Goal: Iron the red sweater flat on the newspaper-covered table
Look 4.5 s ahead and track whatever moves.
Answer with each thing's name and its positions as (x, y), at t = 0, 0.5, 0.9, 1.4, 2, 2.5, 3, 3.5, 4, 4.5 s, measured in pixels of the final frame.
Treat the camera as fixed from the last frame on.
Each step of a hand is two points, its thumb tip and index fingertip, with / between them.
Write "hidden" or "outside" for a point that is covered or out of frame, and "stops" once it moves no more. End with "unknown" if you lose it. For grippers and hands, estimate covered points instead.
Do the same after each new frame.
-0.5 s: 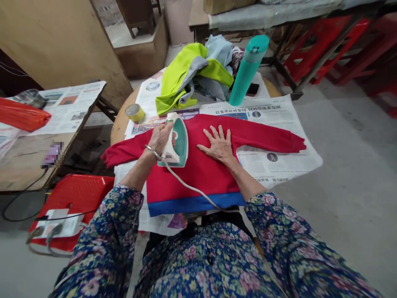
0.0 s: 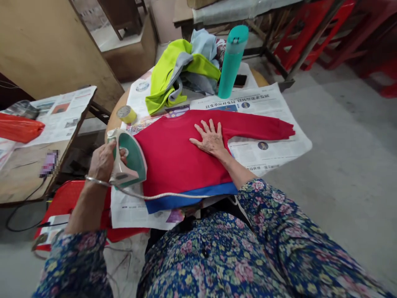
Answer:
green and white iron: (126, 159) (135, 169) (144, 178) (175, 183) (135, 181) (173, 153) (141, 153) (176, 132) (139, 140) (163, 164)
right hand: (189, 139)/(193, 125) (192, 136)/(193, 125) (187, 138)/(191, 124) (189, 142)/(186, 132) (188, 142)/(185, 132) (186, 152)/(187, 130) (186, 147)/(184, 133) (185, 148)/(192, 128) stops

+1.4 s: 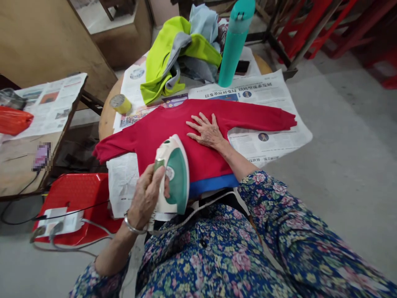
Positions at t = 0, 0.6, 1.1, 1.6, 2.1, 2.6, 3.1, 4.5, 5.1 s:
green and white iron: (172, 175) (131, 174) (170, 146) (136, 145) (172, 123) (133, 132) (159, 156) (172, 148) (142, 178)
left hand: (170, 163)/(163, 178) (128, 154)/(119, 170) (171, 129)/(166, 139) (126, 126)/(128, 132) (172, 104)/(171, 109) (122, 111)/(126, 116) (159, 138)/(150, 151) (172, 130)/(166, 143) (137, 162)/(133, 180)
right hand: (186, 134)/(183, 123) (185, 134)/(182, 124) (183, 145)/(184, 122) (183, 139)/(182, 125) (182, 141)/(189, 120) (184, 139)/(187, 119) (184, 139)/(188, 120) (191, 134)/(189, 120) (189, 133)/(187, 120)

